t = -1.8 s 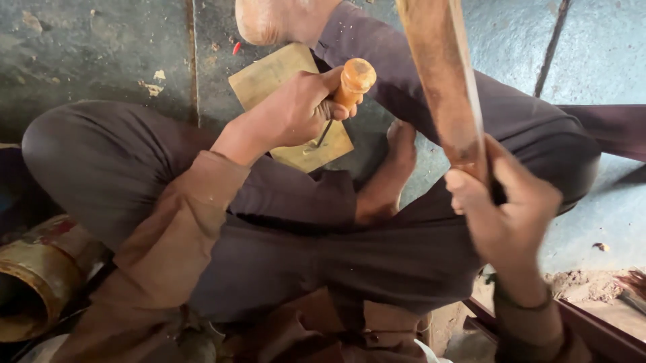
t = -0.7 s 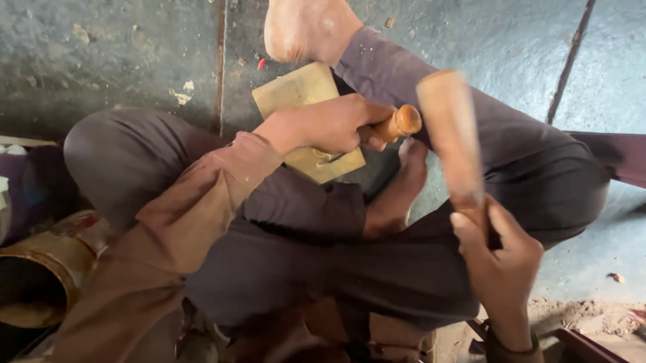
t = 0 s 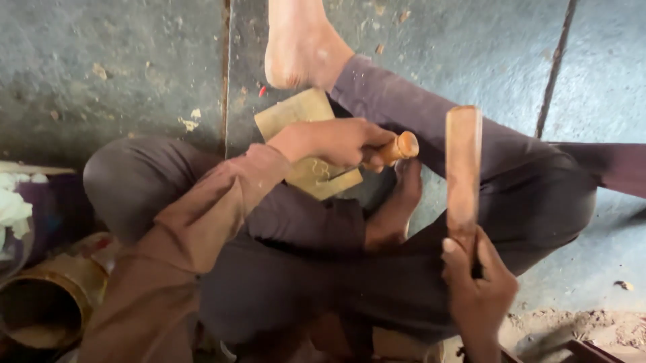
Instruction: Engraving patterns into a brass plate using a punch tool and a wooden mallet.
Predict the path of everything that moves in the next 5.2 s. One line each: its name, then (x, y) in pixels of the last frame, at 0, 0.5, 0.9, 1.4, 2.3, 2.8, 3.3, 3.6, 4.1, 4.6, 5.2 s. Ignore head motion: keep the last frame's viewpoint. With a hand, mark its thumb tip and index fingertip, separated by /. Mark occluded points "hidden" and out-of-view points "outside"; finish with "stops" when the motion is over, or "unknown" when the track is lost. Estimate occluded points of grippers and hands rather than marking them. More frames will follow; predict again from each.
wooden mallet stick: (462, 187) (455, 194) (464, 194) (461, 193) (431, 214) (446, 213) (452, 207) (444, 206) (440, 205) (458, 191) (440, 161)
punch chisel with orange wooden handle: (378, 157) (379, 151) (377, 148) (375, 158) (376, 175) (376, 170) (373, 144) (318, 138) (290, 130) (338, 105) (333, 117)
flat yellowish engraving plate: (308, 143) (308, 143) (308, 143) (308, 143) (308, 143) (308, 143) (308, 143) (308, 144) (295, 168) stops
left hand: (375, 163)/(387, 158) (373, 161)/(388, 153) (369, 151)/(393, 140) (373, 161)/(396, 148) (375, 180)/(395, 176) (372, 174)/(403, 166) (385, 161)/(398, 139) (327, 156)/(347, 136) (310, 149)/(299, 123) (355, 111)/(350, 99) (346, 120)/(346, 98)
right hand: (449, 242)/(458, 225) (448, 246)/(455, 226) (455, 244)/(449, 236) (451, 244)/(451, 231) (424, 265)/(431, 252) (427, 265)/(424, 263) (434, 262)/(423, 271) (430, 257)/(421, 265) (427, 254)/(419, 260) (439, 249)/(427, 259) (427, 219)/(418, 223)

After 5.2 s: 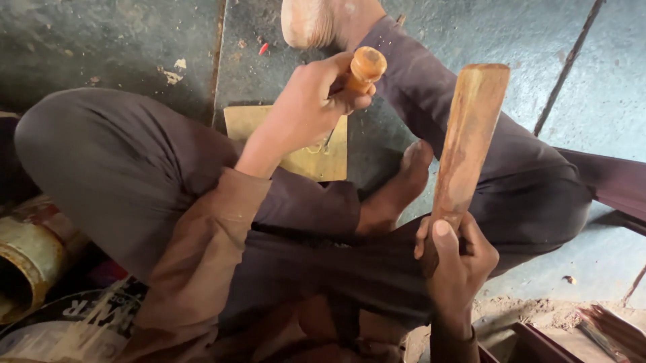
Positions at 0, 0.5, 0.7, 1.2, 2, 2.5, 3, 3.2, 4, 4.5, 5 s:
wooden mallet stick: (464, 159) (456, 157) (455, 160) (453, 158) (378, 96) (353, 92) (328, 95) (312, 88) (320, 90) (346, 96) (441, 105)
punch chisel with orange wooden handle: (352, 94) (364, 96) (360, 85) (347, 95) (307, 104) (284, 112) (279, 114) (287, 116) (280, 114) (305, 116) (363, 103)
left hand: (367, 99)/(371, 72) (356, 101)/(378, 70) (353, 92)/(376, 60) (340, 97)/(359, 68) (312, 103)/(306, 88) (290, 112)/(273, 87) (290, 116)/(274, 102) (296, 114)/(281, 108) (291, 117)/(273, 107) (306, 115)/(301, 108) (351, 98)/(368, 74)
right hand: (443, 221)/(429, 222) (437, 219)/(424, 221) (436, 219)/(424, 221) (438, 219)/(427, 220) (419, 174)/(453, 119) (405, 173)/(439, 115) (391, 177)/(420, 112) (385, 165)/(407, 97) (386, 153)/(401, 90) (402, 166)/(419, 107) (479, 169)/(511, 128)

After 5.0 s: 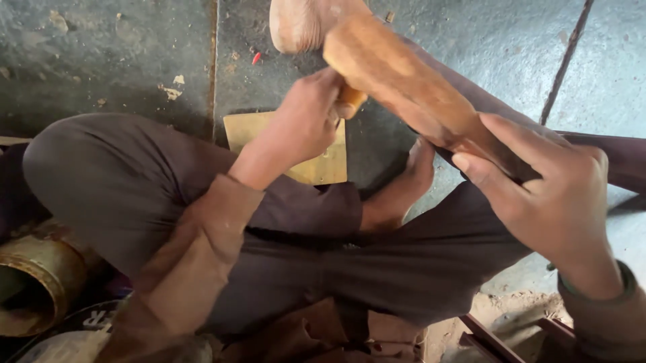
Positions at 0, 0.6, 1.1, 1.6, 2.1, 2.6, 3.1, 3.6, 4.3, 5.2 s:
wooden mallet stick: (419, 101) (449, 96) (450, 86) (446, 113) (445, 119) (439, 123) (437, 124) (438, 127) (453, 125) (466, 134)
punch chisel with orange wooden handle: (346, 105) (359, 100) (359, 99) (365, 103) (367, 104) (364, 105) (363, 104) (364, 104) (365, 111) (371, 121)
left hand: (334, 101)/(347, 77) (345, 105)/(369, 79) (341, 104)/(367, 79) (344, 113)/(375, 83) (352, 111)/(376, 83) (350, 114)/(372, 85) (358, 117)/(373, 85) (356, 116)/(368, 93) (354, 116)/(380, 92) (359, 124)/(381, 108)
right hand: (462, 161)/(490, 117) (476, 163)/(496, 136) (472, 155)/(489, 126) (470, 173)/(484, 144) (472, 175)/(480, 147) (470, 180)/(472, 159) (463, 186)/(465, 166) (464, 189)/(470, 170) (474, 189)/(476, 165) (476, 199)/(484, 173)

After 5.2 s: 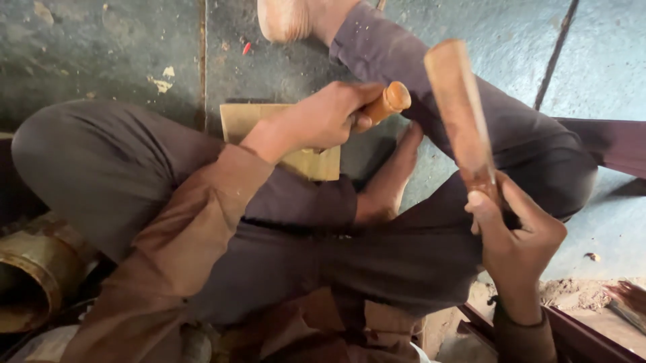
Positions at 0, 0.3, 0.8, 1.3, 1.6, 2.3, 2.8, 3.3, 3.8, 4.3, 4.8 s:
wooden mallet stick: (466, 126) (482, 127) (469, 123) (450, 137) (461, 128) (448, 124) (445, 128) (453, 132) (453, 130) (460, 125) (474, 130)
punch chisel with orange wooden handle: (370, 113) (363, 96) (373, 103) (378, 109) (379, 104) (372, 99) (372, 105) (376, 106) (374, 105) (368, 108) (368, 114)
left hand: (359, 116)/(381, 100) (356, 103)/(377, 82) (371, 109)/(396, 83) (367, 113)/(401, 89) (369, 109)/(401, 84) (368, 107)/(390, 81) (364, 114)/(390, 86) (369, 113)/(394, 86) (370, 113)/(394, 85) (358, 114)/(384, 89) (367, 122)/(386, 102)
right hand: (476, 193)/(485, 167) (484, 188)/(484, 170) (473, 182)/(476, 165) (467, 195)/(471, 175) (466, 193)/(475, 170) (467, 183)/(474, 159) (462, 189)/(472, 165) (462, 192)/(468, 170) (459, 190)/(468, 168) (465, 193)/(474, 167) (473, 195)/(478, 176)

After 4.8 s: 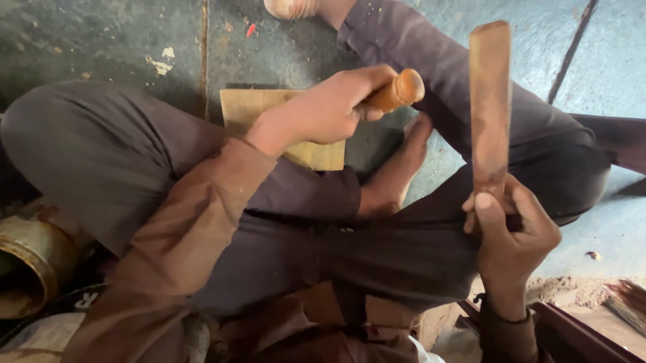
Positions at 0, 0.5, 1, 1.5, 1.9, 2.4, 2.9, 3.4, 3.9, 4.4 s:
wooden mallet stick: (490, 121) (493, 116) (523, 117) (541, 171) (537, 151) (458, 121) (486, 110) (497, 113) (521, 115) (542, 100)
punch chisel with orange wooden handle: (378, 101) (391, 99) (388, 83) (389, 81) (391, 88) (390, 95) (382, 91) (388, 100) (391, 87) (395, 93)
left hand: (376, 110)/(397, 88) (424, 116)/(409, 104) (427, 97)/(406, 103) (424, 94)/(406, 98) (412, 109)/(407, 103) (401, 118)/(404, 105) (397, 120)/(405, 107) (399, 124)/(393, 115) (402, 113)/(398, 105) (403, 116)/(402, 109)
right hand: (485, 190)/(491, 171) (479, 190)/(479, 181) (451, 209)/(478, 175) (459, 216)/(475, 195) (468, 198)/(495, 178) (445, 187)/(462, 180) (456, 180)/(471, 175) (455, 192)/(474, 182) (461, 189)/(477, 183) (465, 186)/(482, 180)

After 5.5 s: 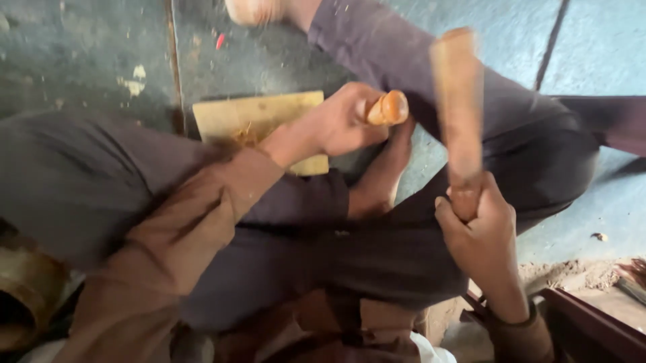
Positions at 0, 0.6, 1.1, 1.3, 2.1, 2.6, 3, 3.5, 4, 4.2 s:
wooden mallet stick: (461, 123) (436, 133) (428, 117) (447, 98) (357, 82) (445, 88) (474, 119) (471, 97) (478, 77) (473, 82)
punch chisel with orange wooden handle: (370, 113) (376, 104) (351, 95) (336, 92) (280, 107) (229, 140) (284, 92) (279, 86) (265, 63) (282, 53)
left hand: (383, 135)/(391, 120) (382, 133)/(388, 121) (367, 123)/(363, 116) (359, 110)/(354, 108) (308, 102)/(302, 111) (251, 104)/(243, 123) (323, 89)/(307, 108) (315, 64)/(296, 83) (304, 59)/(285, 67) (324, 55)/(304, 64)
right hand: (439, 199)/(457, 190) (444, 196)/(460, 182) (452, 183)/(470, 174) (446, 172)/(467, 160) (403, 162)/(422, 136) (421, 184)/(446, 177) (439, 200)/(455, 194) (435, 169)/(452, 163) (436, 148)/(451, 143) (433, 154)/(448, 149)

